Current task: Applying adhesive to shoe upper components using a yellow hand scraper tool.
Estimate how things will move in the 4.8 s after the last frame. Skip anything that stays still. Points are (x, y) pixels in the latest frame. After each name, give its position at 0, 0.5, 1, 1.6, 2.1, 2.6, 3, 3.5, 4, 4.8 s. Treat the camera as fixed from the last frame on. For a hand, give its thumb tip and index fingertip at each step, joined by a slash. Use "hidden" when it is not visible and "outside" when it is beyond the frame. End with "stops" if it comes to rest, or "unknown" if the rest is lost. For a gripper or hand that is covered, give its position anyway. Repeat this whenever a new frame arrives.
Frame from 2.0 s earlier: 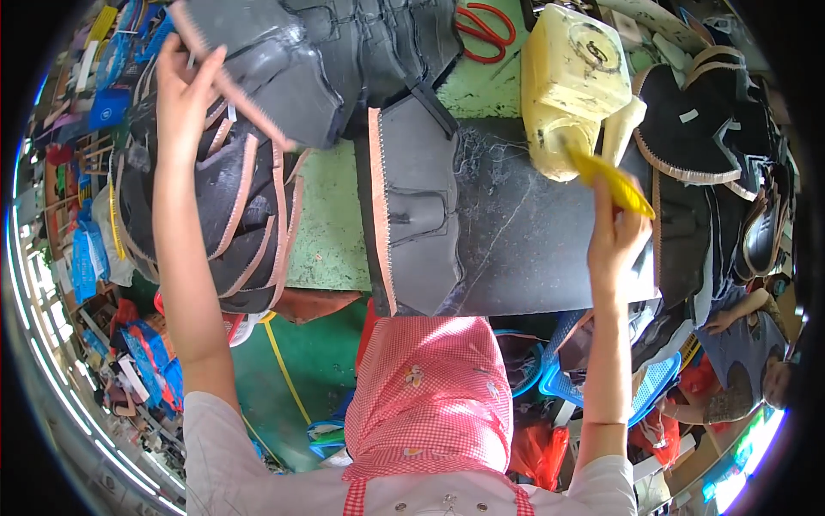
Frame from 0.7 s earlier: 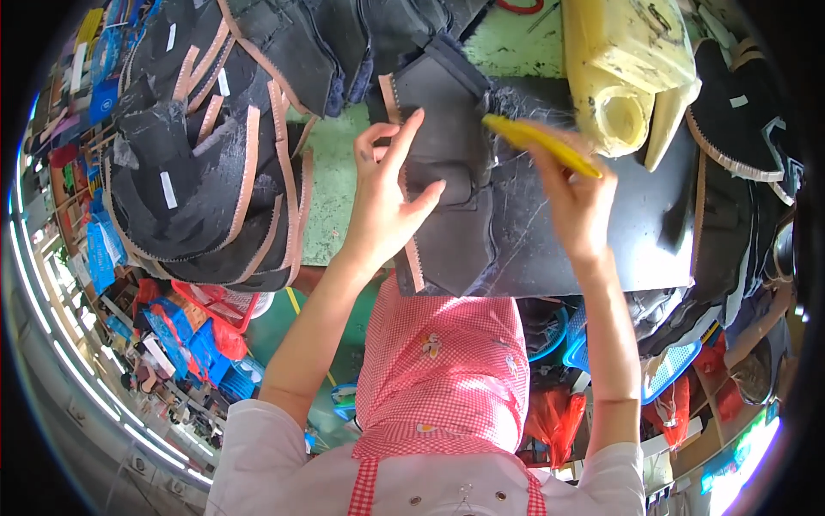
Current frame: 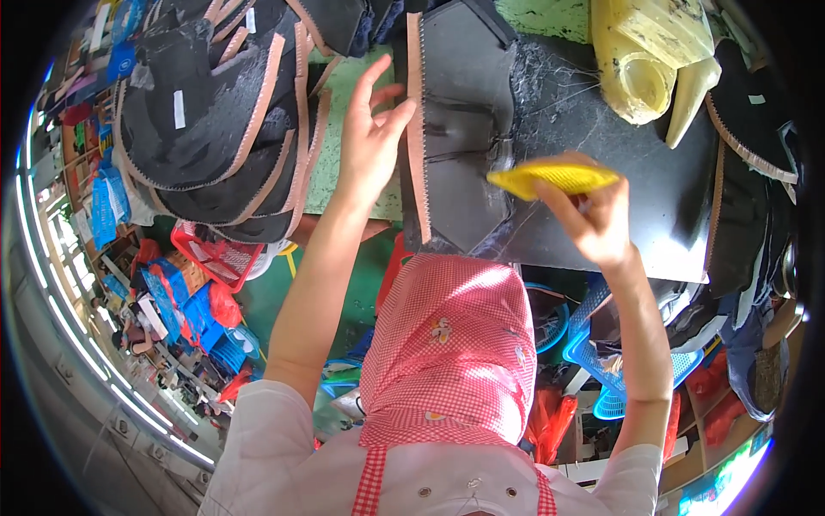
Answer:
yellow hand scraper: (554, 178) (486, 108) (682, 102) (698, 98) (698, 98) (698, 98) (698, 98) (698, 98) (717, 116) (698, 146)
gray shoe upper with tan trim: (464, 135) (470, 130) (498, 145) outside stops
gray shoe upper with tan trim: hidden hidden hidden (736, 220) (756, 227) (701, 276) (653, 247) (565, 280) (458, 158) (347, 157)
left hand: (421, 108)/(400, 64) (420, 99)/(410, 75) (459, 122)/(457, 116) outside (605, 224)/(624, 235) (696, 260)/(683, 224) (643, 244)/(639, 209) (557, 261)/(544, 175) (454, 146)/(402, 95) (276, 171)/(337, 95)
right hand: (541, 198)/(530, 182) (497, 130)/(476, 101) (670, 101)/(676, 115) (753, 215)/(781, 227) (762, 232)/(776, 233) (718, 295)/(741, 280) (667, 283)/(706, 269) (623, 323)/(608, 295) (701, 112)/(694, 114) (715, 156)/(703, 145)

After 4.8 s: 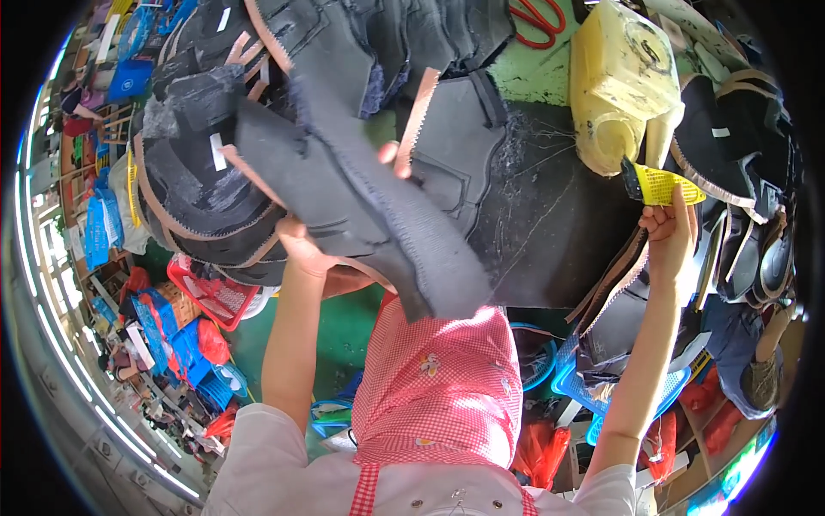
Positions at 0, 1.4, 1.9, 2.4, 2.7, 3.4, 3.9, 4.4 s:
yellow hand scraper: (663, 186) (521, 180) (493, 216) (506, 267) (495, 143) (507, 245) (638, 161) (535, 173)
gray shoe upper with tan trim: (355, 213) (432, 195) (431, 192) (437, 187) (434, 182) (441, 188) (444, 12) (439, 44)
gray shoe upper with tan trim: (458, 148) (458, 148) (458, 148) (458, 148) (458, 148) (458, 148) (458, 148) (442, 189)
left hand: (293, 223)/(347, 156) (432, 170)/(426, 121) (434, 169)/(427, 119) (428, 162)/(421, 115) (400, 157)/(396, 111) (387, 168)/(393, 135) outside (445, 183)/(443, 124)
right hand: (681, 191)/(669, 183) (513, 179)/(514, 162) (494, 235)/(485, 220) (492, 280)/(485, 272) (485, 173)/(472, 153) (500, 250)/(493, 235) (642, 171)/(645, 160) (531, 171)/(527, 151)

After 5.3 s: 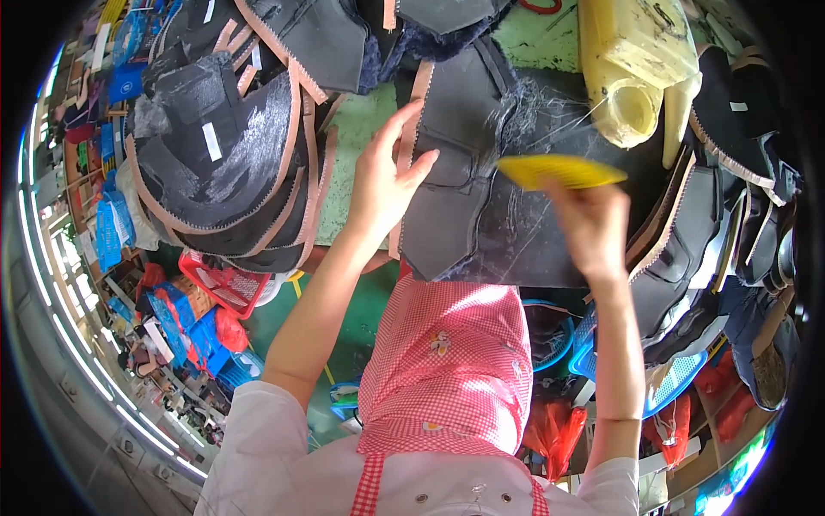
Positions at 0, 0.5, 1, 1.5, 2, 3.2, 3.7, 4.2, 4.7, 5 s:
yellow hand scraper: (562, 172) (497, 278) (453, 260) (669, 119) (640, 103) (679, 121) (678, 145) (673, 178) (561, 136) (550, 131)
gray shoe upper with tan trim: (451, 161) (449, 173) (448, 164) (485, 160) outside outside stops
gray shoe upper with tan trim: (673, 258) (673, 258) (673, 258) (673, 258) (671, 254) (465, 180) (461, 179) (405, 162) (432, 176) (432, 176)
left hand: (436, 159)/(420, 111) (430, 145)/(414, 102) (416, 136)/(402, 101) (425, 155)/(424, 151) outside (439, 165)/(406, 100) (462, 171)/(433, 89) (385, 159)/(377, 87) (428, 162)/(407, 89) (429, 163)/(411, 89)
right hand: (564, 174)/(562, 157) (506, 269)/(492, 252) (467, 261)/(440, 237) (672, 129)/(672, 137) (695, 247)/(701, 246) (690, 120)/(677, 120) (685, 150)/(678, 152) (677, 185)/(669, 175) (532, 150)/(530, 137) (532, 144)/(535, 131)

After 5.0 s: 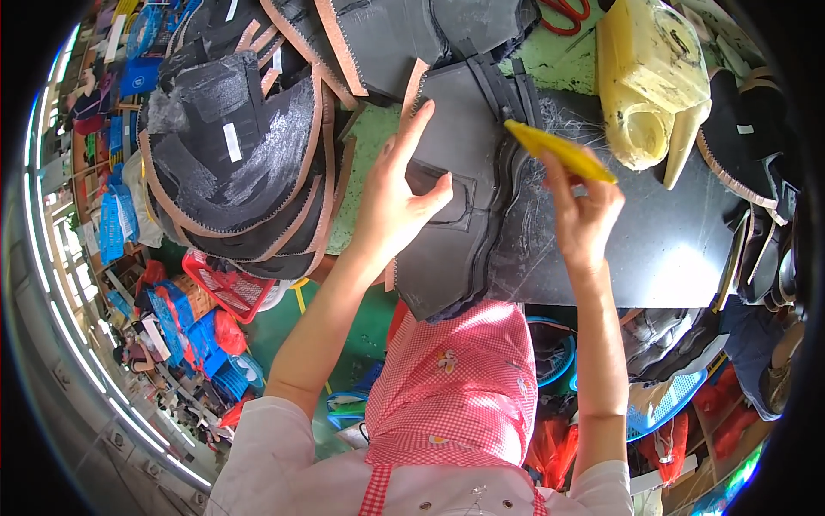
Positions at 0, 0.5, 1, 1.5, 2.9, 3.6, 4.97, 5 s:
yellow hand scraper: (561, 152) (574, 143) (507, 311) (497, 149) (558, 171) (612, 202) (508, 284) (510, 293)
gray shoe upper with tan trim: (449, 193) (449, 197) (446, 202) (436, 199) (339, 87) stops
left hand: (445, 180)/(431, 107) (446, 177)/(430, 106) (453, 177)/(432, 108) (405, 159)/(417, 116) (459, 198)/(444, 131) (464, 192)/(420, 123) (461, 168)/(449, 126) (461, 168)/(449, 128)
right hand: (545, 165)/(548, 152) (552, 161)/(553, 150) (511, 306)/(501, 287) (488, 178)/(473, 152) (547, 178)/(550, 167) (607, 202)/(605, 186) (517, 275)/(510, 266) (513, 285)/(506, 275)

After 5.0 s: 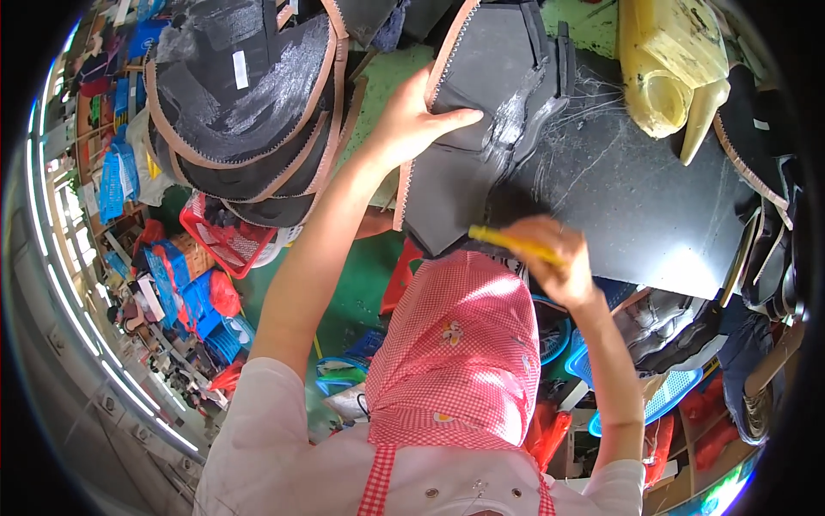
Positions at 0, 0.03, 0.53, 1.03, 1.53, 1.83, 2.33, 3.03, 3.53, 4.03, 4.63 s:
yellow hand scraper: (518, 245) (519, 255) (524, 216) (566, 143) (573, 149) (696, 122) (621, 142) (516, 228) (572, 132) (482, 218) (708, 135)
gray shoe upper with tan trim: (470, 132) (470, 130) (471, 132) (463, 128) outside (354, 10) stops
left hand: (481, 113)/(471, 73) (480, 114)/(471, 74) (434, 81)/(451, 82) (431, 81)/(457, 87) outside (474, 102)/(477, 44) (497, 131)/(506, 73) (481, 114)/(476, 69) (476, 133)/(471, 120) (452, 107)/(468, 113) (450, 138)/(469, 115)
right hand: (530, 233)/(523, 222) (525, 242)/(519, 231) (529, 200)/(521, 186) (546, 160)/(541, 141) (579, 159)/(574, 145) (682, 133)/(686, 133) (595, 151)/(599, 136) (515, 245)/(506, 222) (565, 138)/(563, 117) (503, 211)/(487, 183) (694, 142)/(698, 153)

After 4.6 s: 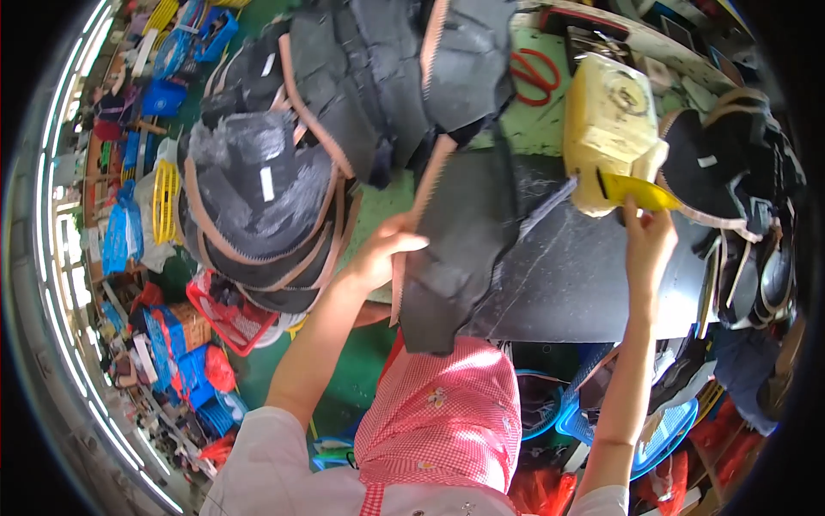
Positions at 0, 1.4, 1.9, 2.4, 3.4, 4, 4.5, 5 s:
gray shoe upper with tan trim: (458, 245) (376, 36) (456, 44) stops
stack of gray shoe uppers: hidden (739, 271) (657, 302) (676, 312) (651, 302) (594, 361) (447, 300) (431, 269)
left hand: (422, 241)/(437, 219) outside (638, 300)/(649, 253) (656, 324)/(655, 273) (639, 293)/(640, 259) (567, 373)/(563, 340) (369, 302)/(385, 264) (375, 254)/(388, 244)
right hand: (632, 200)/(639, 207) (754, 294)/(744, 290) (624, 378)/(623, 366) (651, 349)/(689, 329) (627, 373)/(636, 354) (574, 421)/(586, 382) (488, 388)/(498, 364) (474, 323)/(484, 294)

